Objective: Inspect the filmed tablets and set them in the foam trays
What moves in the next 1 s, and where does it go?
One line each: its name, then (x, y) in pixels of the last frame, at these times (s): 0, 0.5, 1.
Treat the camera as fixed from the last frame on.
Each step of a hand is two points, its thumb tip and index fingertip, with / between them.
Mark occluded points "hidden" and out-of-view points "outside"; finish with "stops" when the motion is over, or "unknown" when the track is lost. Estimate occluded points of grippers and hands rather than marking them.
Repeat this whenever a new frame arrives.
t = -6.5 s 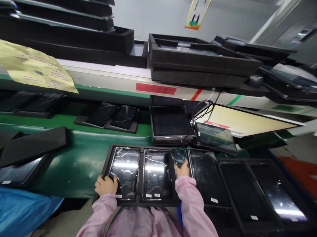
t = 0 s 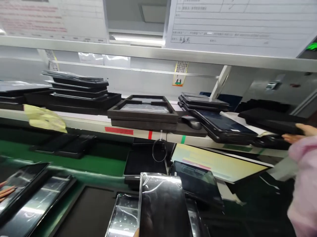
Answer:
filmed tablet with one label: (162, 209) (168, 230) outside

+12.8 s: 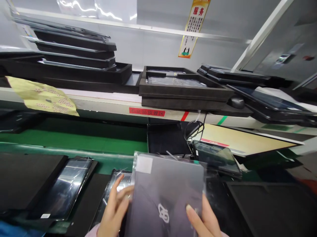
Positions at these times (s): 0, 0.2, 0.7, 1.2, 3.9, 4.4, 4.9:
grey filmed tablet with logo: (166, 201) (155, 201) (151, 191) (152, 188) (170, 223) (167, 224) (156, 214)
glossy filmed tablet: (116, 196) (120, 201) (120, 204) (143, 189) (165, 169) (163, 172) (157, 168)
left hand: (123, 197)/(122, 182) (113, 203)/(100, 205) (112, 201)/(99, 205) (150, 210)/(148, 201) unknown
right hand: (183, 204)/(184, 188) (161, 195)/(159, 184) (154, 191)/(154, 183) (146, 191)/(153, 183) (203, 198)/(201, 174) (203, 201)/(200, 177) (185, 192)/(185, 175)

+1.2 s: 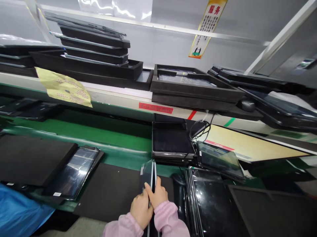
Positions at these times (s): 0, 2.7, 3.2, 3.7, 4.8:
grey filmed tablet with logo: (155, 181) (174, 207) (171, 207) (161, 199) (92, 169)
glossy filmed tablet: (146, 181) (171, 160) (170, 163) (163, 159) hidden
right hand: (148, 183)/(155, 177) (207, 188)/(206, 168) (206, 190)/(204, 170) (189, 183)/(189, 169) (105, 127)/(106, 122)

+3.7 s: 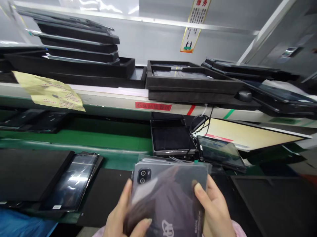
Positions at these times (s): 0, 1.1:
grey filmed tablet with logo: (168, 204) (91, 178)
left hand: (140, 211)/(129, 180) outside
right hand: (195, 183)/(194, 167) (102, 132)/(102, 126)

